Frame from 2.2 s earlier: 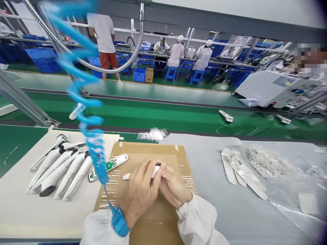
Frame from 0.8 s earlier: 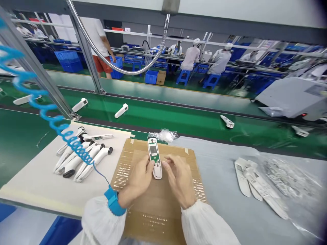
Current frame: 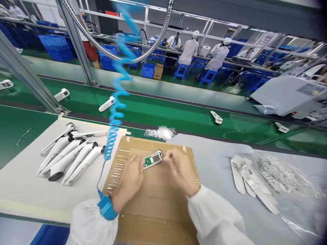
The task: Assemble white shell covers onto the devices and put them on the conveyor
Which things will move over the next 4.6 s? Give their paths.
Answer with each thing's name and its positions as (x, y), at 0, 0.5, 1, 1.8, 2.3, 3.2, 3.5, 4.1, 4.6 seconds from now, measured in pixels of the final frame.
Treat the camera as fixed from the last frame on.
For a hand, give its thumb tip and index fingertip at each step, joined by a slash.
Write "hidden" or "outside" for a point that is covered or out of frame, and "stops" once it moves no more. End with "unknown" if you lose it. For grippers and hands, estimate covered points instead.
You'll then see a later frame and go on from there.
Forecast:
white thermometer body with circuit board: (150, 161) (151, 154) (164, 165) (176, 166) (176, 176) (189, 173) (136, 107) (89, 96) (89, 96)
white thermometer body with circuit board: (217, 117) (217, 117) (217, 117) (217, 117) (217, 117) (217, 117) (217, 117) (172, 104) hidden
white shell cover: (237, 175) (234, 166) (231, 158) (175, 166) (175, 175) (184, 174) (136, 107) (89, 96) (89, 96)
left hand: (143, 160)/(146, 164) (144, 158)/(145, 156) (162, 165)/(159, 163) (161, 168)/(163, 157) (157, 174)/(154, 175) (157, 172)/(155, 162) (134, 113)/(134, 110) (141, 153)/(143, 153) (165, 156)/(166, 160)
right hand: (167, 152)/(166, 158) (211, 144)/(205, 140) (235, 146)/(236, 148) (175, 154)/(164, 154) (176, 156)/(170, 162) (182, 160)/(165, 161) (183, 141)/(181, 142) (172, 110)/(174, 108) (181, 147)/(176, 142)

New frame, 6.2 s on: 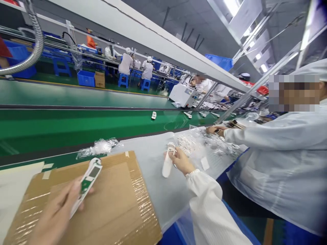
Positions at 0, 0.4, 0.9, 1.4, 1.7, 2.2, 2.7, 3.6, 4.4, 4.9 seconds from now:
white thermometer body with circuit board: (86, 185) (97, 184) (94, 181) (72, 203) (78, 197) (50, 130) outside stops
white thermometer body with circuit board: hidden hidden hidden hidden hidden hidden outside (48, 210) (50, 204) (50, 194)
white shell cover: (168, 161) (103, 183) (96, 182) (75, 202) (77, 198) (50, 130) outside stops
left hand: (87, 181)/(92, 177) (102, 190)/(104, 179) (102, 192)/(106, 178) (102, 195)/(100, 182) (99, 194)/(101, 185) (58, 135)/(55, 134) outside (26, 231)/(39, 219) (31, 224)/(38, 211) (44, 206)/(38, 202)
right hand: (167, 156)/(167, 151) (110, 182)/(110, 168) (119, 167)/(108, 169) (110, 175)/(101, 182) (111, 172)/(102, 179) (128, 179)/(128, 176) (107, 189)/(109, 186) (60, 196)/(59, 196) (69, 190)/(69, 194) (64, 181)/(70, 183)

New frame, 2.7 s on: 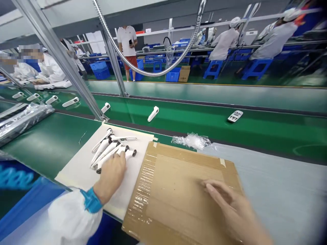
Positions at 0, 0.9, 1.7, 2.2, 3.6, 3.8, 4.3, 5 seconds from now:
white thermometer body with circuit board: (117, 156) (160, 169) (159, 165) (162, 159) (167, 146) (169, 149) (175, 156) (191, 164)
white thermometer body with circuit board: (235, 116) (235, 116) (235, 116) (235, 116) hidden (156, 124) (143, 141) (143, 141)
left hand: (123, 166)/(124, 160) (150, 173)/(155, 171) (151, 170)/(154, 165) (159, 165)/(156, 161) (162, 152)/(165, 148) (163, 154)/(167, 148) (169, 159)/(173, 156) (195, 168)/(193, 171)
right hand: (207, 188)/(203, 184) (167, 165)/(166, 165) (170, 164)/(169, 167) (172, 156)/(171, 159) unknown

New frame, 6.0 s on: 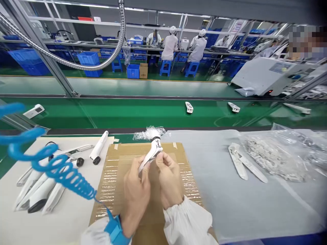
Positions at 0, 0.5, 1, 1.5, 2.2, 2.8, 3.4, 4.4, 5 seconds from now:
white thermometer body with circuit board: (151, 154) (130, 150) (132, 161) (176, 166) (168, 179) (153, 162) (113, 110) (90, 112) (90, 112)
white thermometer body with circuit board: (189, 107) (189, 107) (189, 107) (189, 107) (189, 107) (189, 107) (152, 106) (121, 144) (132, 150)
white shell cover: (238, 163) (238, 163) (239, 160) (182, 162) (168, 178) (154, 162) (113, 110) (90, 112) (90, 112)
white shell cover: (253, 167) (253, 167) (253, 167) (253, 167) (253, 167) (253, 167) (253, 167) (253, 167) (237, 159)
left hand: (147, 163)/(148, 159) (132, 155)/(129, 154) (135, 160)/(133, 159) (166, 167)/(165, 158) (165, 184)/(156, 181) (156, 163)/(153, 156) (117, 124)/(118, 123) (125, 147)/(129, 151) unknown
right hand: (158, 151)/(155, 158) (156, 134)/(156, 137) (244, 155)/(244, 155) (182, 167)/(181, 151) (180, 153)/(169, 164) (167, 150)/(158, 152) (152, 110)/(155, 107) (149, 143)/(148, 150) (214, 140)/(214, 141)

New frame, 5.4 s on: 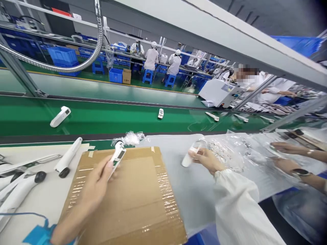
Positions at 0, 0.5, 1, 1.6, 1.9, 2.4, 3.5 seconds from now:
white thermometer body with circuit board: (115, 160) (131, 169) (129, 171) (126, 175) (113, 178) (109, 148) (57, 115)
white thermometer body with circuit board: (160, 114) (160, 114) (160, 114) (160, 114) (160, 114) (160, 114) (107, 129)
white shell cover: (192, 154) (139, 168) (134, 172) (130, 176) (123, 177) (114, 151) (57, 115)
left hand: (115, 162)/(118, 159) (131, 175)/(132, 165) (131, 175)/(133, 167) (128, 180)/(125, 169) (133, 175)/(134, 166) (123, 160)/(124, 147) (120, 141)/(119, 133)
right hand: (185, 152)/(187, 153) (136, 171)/(131, 162) (138, 168)/(138, 158) (139, 161)/(130, 167) (135, 163)/(127, 168) (129, 141)/(121, 146) (127, 123)/(127, 124)

